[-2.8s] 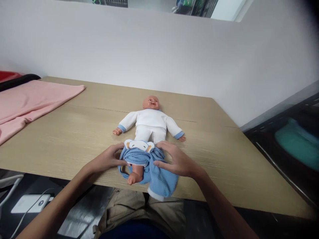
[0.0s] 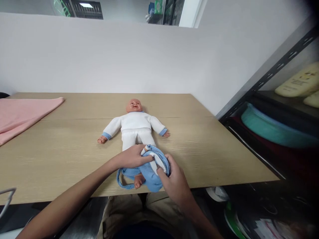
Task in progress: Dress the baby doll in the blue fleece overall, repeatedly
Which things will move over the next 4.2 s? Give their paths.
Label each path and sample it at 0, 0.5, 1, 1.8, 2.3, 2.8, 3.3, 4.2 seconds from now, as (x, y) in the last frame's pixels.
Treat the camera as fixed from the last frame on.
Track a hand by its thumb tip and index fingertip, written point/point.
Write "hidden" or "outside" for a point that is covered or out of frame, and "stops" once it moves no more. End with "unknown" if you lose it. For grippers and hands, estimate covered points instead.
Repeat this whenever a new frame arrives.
blue fleece overall: (151, 167) (151, 174) (146, 172) (145, 165) (142, 161) (141, 162) (143, 163) (139, 160)
left hand: (154, 157)/(151, 159) (143, 173)/(146, 162) (144, 161)/(148, 153) (143, 161)/(145, 160) (139, 165)/(144, 159) (140, 175)/(142, 165) (144, 172)/(144, 167) (119, 158)/(120, 158)
right hand: (158, 166)/(159, 164) (160, 176)/(162, 170) (152, 173)/(156, 162) (154, 165)/(154, 156) (155, 164)/(152, 155) (155, 165)/(153, 157) (157, 163)/(154, 154) (150, 143)/(149, 143)

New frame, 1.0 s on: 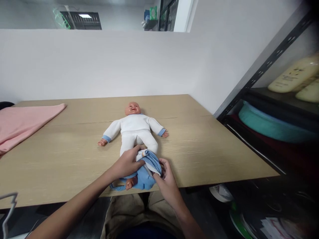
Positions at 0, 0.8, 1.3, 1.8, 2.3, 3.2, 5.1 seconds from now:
blue fleece overall: (146, 171) (144, 165) (142, 161) (141, 162) (142, 162) (138, 160) (136, 148)
left hand: (144, 161)/(147, 153) (142, 161)/(145, 160) (139, 165)/(144, 159) (139, 174)/(141, 164) (143, 171)/(143, 166) (119, 159)/(120, 159) (121, 131)/(122, 135)
right hand: (152, 172)/(156, 161) (153, 164)/(154, 155) (154, 163)/(151, 154) (154, 165)/(152, 156) (155, 162)/(153, 154) (148, 144)/(148, 144) (151, 130)/(150, 134)

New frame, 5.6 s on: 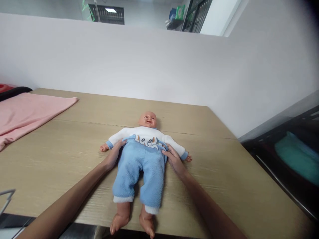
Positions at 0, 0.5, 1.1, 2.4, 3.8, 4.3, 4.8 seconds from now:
blue fleece overall: (141, 166) (143, 163) (141, 162) (139, 162) (143, 156) (143, 158) (143, 160)
baby doll: (145, 149) (145, 147) (143, 146) (140, 146) (145, 143) stops
right hand: (161, 149)/(161, 149) (164, 144)/(165, 143) (134, 124)/(131, 123) (131, 130)/(126, 129) (142, 127)/(147, 128) (145, 127)/(149, 128) (157, 132)/(157, 134)

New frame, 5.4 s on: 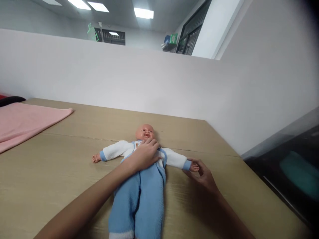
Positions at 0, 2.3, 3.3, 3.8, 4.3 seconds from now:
left hand: (161, 157)/(159, 150) (153, 145)/(153, 144) (122, 159)/(124, 159) (122, 154)/(120, 158) (127, 157)/(125, 158)

